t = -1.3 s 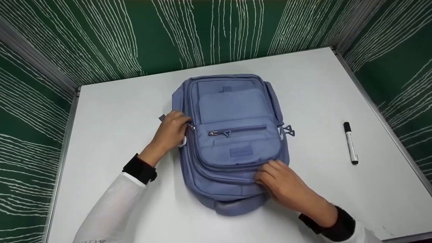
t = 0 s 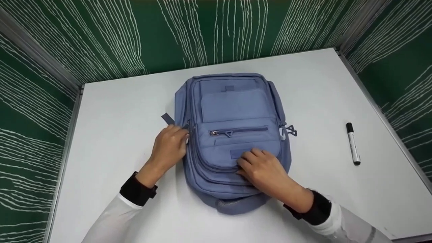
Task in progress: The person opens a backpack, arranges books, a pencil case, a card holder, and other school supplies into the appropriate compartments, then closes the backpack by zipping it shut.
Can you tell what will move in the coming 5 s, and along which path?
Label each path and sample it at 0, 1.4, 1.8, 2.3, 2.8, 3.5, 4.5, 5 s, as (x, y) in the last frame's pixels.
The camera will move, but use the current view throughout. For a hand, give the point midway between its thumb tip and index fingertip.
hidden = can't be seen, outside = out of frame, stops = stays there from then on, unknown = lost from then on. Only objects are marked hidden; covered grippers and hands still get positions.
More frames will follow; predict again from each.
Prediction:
left hand: (196, 133) (222, 180) (240, 185) (248, 184) (247, 184) (230, 166) (223, 167) (223, 167)
right hand: (246, 165) (248, 161) (249, 161) (249, 162) (245, 172) (247, 175) (275, 171) (299, 155)

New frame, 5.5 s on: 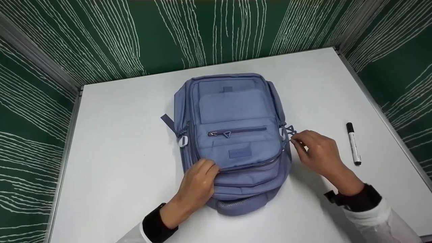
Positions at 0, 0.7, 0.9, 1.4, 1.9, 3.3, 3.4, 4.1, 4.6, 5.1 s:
left hand: (222, 168) (221, 167) (221, 166) (224, 157) (221, 137) (224, 132) (225, 132) (227, 137) (225, 141) (225, 157)
right hand: (302, 139) (292, 114) (297, 120) (351, 137) (362, 158) (269, 147) (267, 146) unknown

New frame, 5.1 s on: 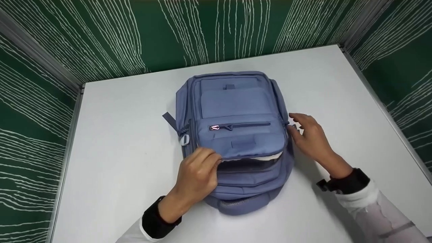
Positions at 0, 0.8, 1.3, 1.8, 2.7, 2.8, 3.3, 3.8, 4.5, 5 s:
left hand: (228, 157) (227, 164) (228, 164) (229, 165) (231, 164) (230, 165) (231, 166) (231, 168) (248, 184) (245, 178)
right hand: (298, 119) (291, 123) (295, 126) (301, 139) (286, 174) (280, 177) (255, 183) (239, 186) (243, 188) (260, 168)

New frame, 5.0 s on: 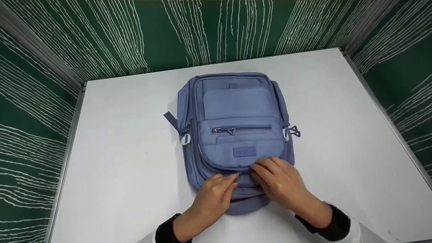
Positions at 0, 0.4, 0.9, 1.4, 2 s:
left hand: (245, 178) (241, 181) (217, 171) (199, 150) (198, 124)

